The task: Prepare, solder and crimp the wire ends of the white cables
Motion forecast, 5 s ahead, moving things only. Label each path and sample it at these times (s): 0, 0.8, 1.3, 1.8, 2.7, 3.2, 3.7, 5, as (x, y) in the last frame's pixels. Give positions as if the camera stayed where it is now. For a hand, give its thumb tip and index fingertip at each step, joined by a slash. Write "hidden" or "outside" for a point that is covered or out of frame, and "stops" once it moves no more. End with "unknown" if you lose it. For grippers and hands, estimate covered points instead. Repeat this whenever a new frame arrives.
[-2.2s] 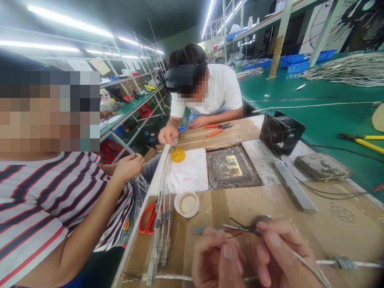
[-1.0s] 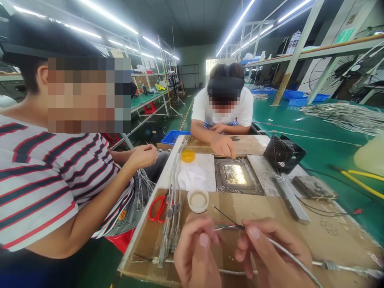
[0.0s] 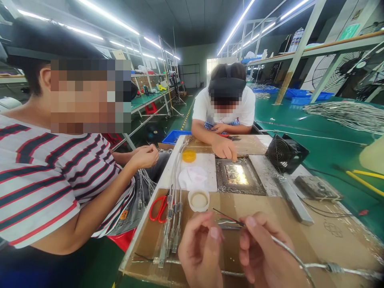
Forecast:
white cable with stripped wire ends: (273, 238) (268, 248) (274, 245) (273, 240) (278, 242) (278, 241) (278, 245) (273, 246)
left hand: (212, 228)/(210, 217) (210, 236)/(213, 241) (215, 225)/(218, 212) (219, 221)/(224, 210) (222, 232)/(219, 227) (220, 228)/(213, 223) (204, 231)/(206, 220) (236, 175)/(231, 178)
right hand: (241, 218)/(243, 233) (237, 226)/(241, 254) (243, 223)/(243, 236) (248, 246)/(241, 230) (250, 242)/(241, 228) (249, 237)/(243, 231) (250, 236)/(244, 231) (248, 232)/(241, 231)

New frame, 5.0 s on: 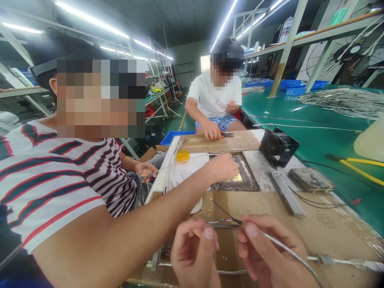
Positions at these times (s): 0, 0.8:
left hand: (233, 171)/(228, 174) (205, 154)/(192, 154)

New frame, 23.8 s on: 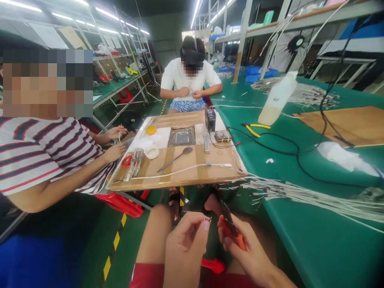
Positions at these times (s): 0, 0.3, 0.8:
white cable with stripped wire ends: (207, 220) (203, 222) (197, 230)
orange-handled wire stripper: (232, 226) (225, 240) (224, 246)
left hand: (207, 220)/(209, 225) (206, 223)/(208, 227) (203, 225)/(204, 231)
right hand: (222, 239)/(217, 229) (220, 256)/(214, 250) (221, 263)/(214, 259)

